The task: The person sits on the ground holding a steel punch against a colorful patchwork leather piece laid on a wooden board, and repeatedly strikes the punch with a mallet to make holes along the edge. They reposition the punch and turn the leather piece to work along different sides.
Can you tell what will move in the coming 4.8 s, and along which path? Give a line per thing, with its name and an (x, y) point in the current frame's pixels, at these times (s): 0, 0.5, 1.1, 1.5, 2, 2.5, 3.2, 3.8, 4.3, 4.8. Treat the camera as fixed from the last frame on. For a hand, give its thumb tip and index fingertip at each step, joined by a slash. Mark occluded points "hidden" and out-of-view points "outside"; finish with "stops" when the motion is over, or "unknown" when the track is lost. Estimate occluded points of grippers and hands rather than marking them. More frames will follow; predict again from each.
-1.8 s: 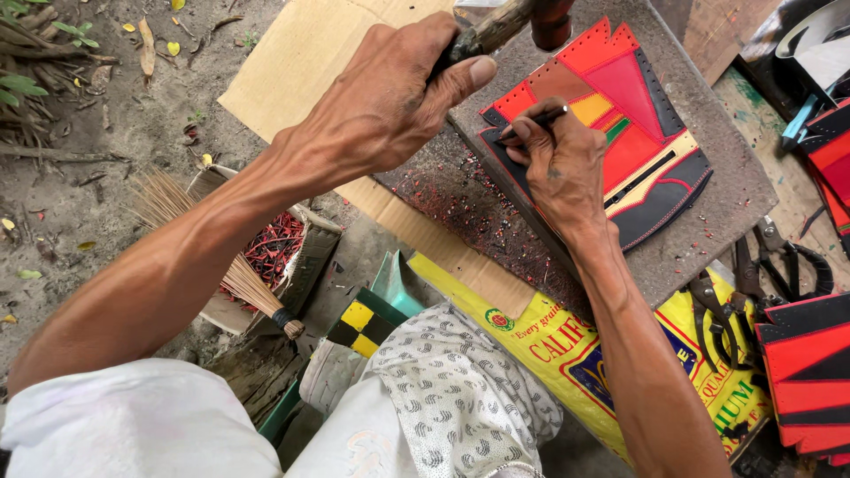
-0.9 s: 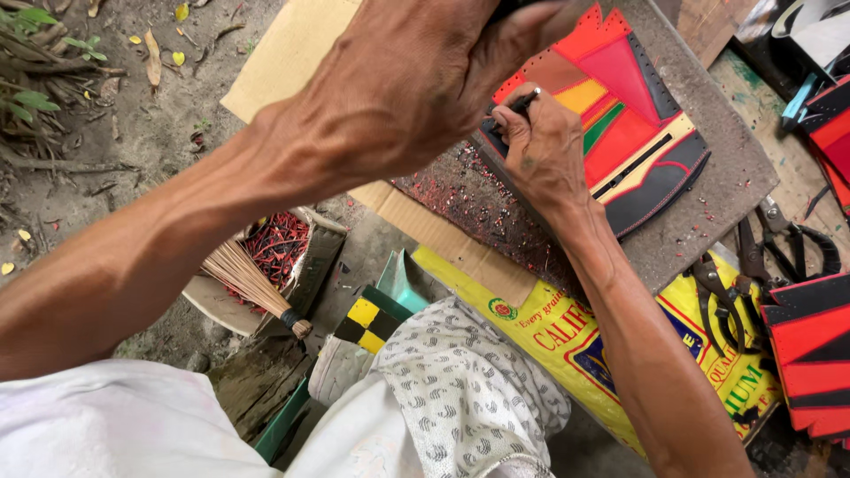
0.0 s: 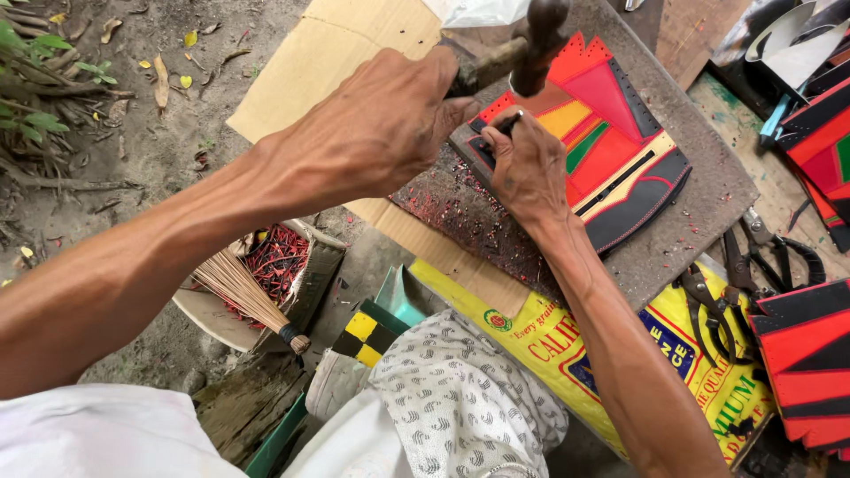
ball-peen hammer with wooden handle: (518, 53) (498, 75) (495, 83) (559, 48) (503, 87) (471, 109) (476, 122) (473, 119) (561, 57) (532, 104)
steel hole punch: (507, 123) (528, 115) (528, 125) (519, 133) (513, 132) (518, 129) (544, 145) (538, 147) (524, 139) (516, 139)
left hand: (465, 108)/(421, 106) (457, 122)/(411, 121) (458, 124)/(412, 119) (516, 98)/(497, 67) (544, 101)/(516, 59) (444, 145)/(405, 144) (442, 157)/(408, 149) (443, 156)/(409, 146) (498, 114)/(467, 100) (505, 126)/(466, 110)
right hand: (487, 126)/(497, 128) (499, 115)/(516, 129) (511, 127)/(514, 137) (499, 133)/(508, 141) (496, 130)/(503, 131) (498, 133)/(509, 136) (531, 136)/(525, 149) (522, 144)/(521, 153) (510, 144)/(517, 142) (502, 139)/(515, 140)

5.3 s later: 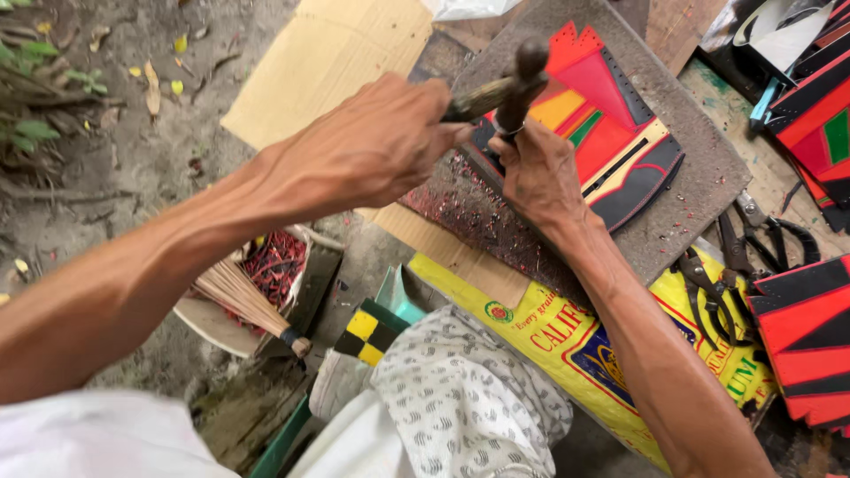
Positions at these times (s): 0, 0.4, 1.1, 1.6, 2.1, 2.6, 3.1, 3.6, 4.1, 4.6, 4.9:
ball-peen hammer with wooden handle: (505, 90) (474, 135) (474, 135) (477, 133) (480, 129) (479, 124) (577, 51) (515, 98) (476, 128) stops
steel hole punch: (509, 137) (519, 137) (534, 230) (551, 147) (544, 148) (535, 149) (523, 142) (515, 139) (522, 144) (540, 131) (551, 153)
left hand: (462, 135)/(418, 135) (441, 162)/(411, 161) (442, 164)/(411, 158) (448, 161)/(416, 155) (447, 160)/(417, 158) (450, 152)/(415, 145) (516, 102)/(482, 84) (517, 47)/(523, 31) (451, 157)/(416, 157) (445, 168)/(416, 162) (445, 162)/(413, 156)
right hand: (493, 139)/(501, 128) (504, 137)/(513, 145) (524, 229)/(513, 230) (530, 146)/(531, 150) (525, 147)/(527, 152) (516, 147)/(523, 154) (506, 147)/(517, 146) (497, 144)/(510, 144) (505, 150)/(514, 151) (518, 127)/(529, 144) (533, 149)/(530, 156)

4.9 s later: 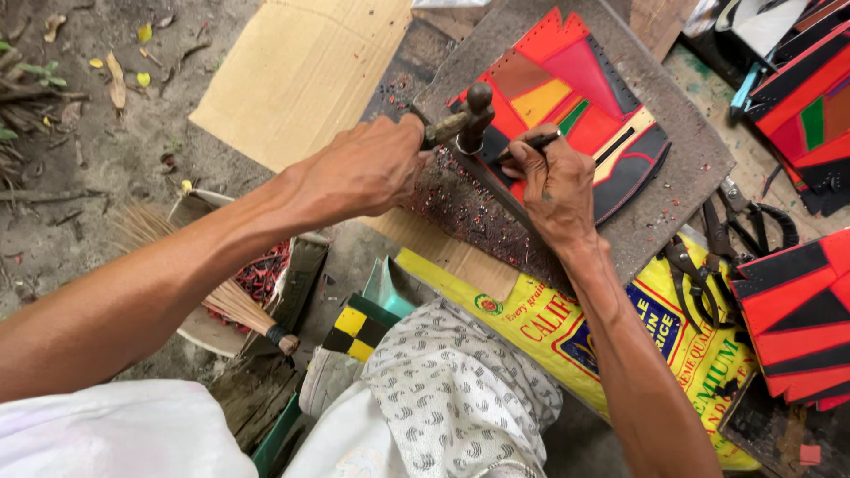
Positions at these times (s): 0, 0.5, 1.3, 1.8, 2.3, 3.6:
ball-peen hammer with wooden handle: (460, 122) (458, 124) (566, 60) (534, 81) (487, 99) (457, 120)
steel hole punch: (537, 143) (531, 146) (515, 141) (502, 142) (494, 154) (676, 190)
left hand: (429, 156)/(396, 150) (429, 160)/(395, 152) (506, 119)/(466, 100) (483, 124)/(448, 105) (440, 144)/(405, 135) (409, 150)/(392, 143)
right hand: (519, 140)/(515, 147) (514, 144)/(514, 151) (499, 145)/(507, 147) (483, 149)/(498, 146) (491, 148)/(498, 134) (669, 166)/(658, 173)

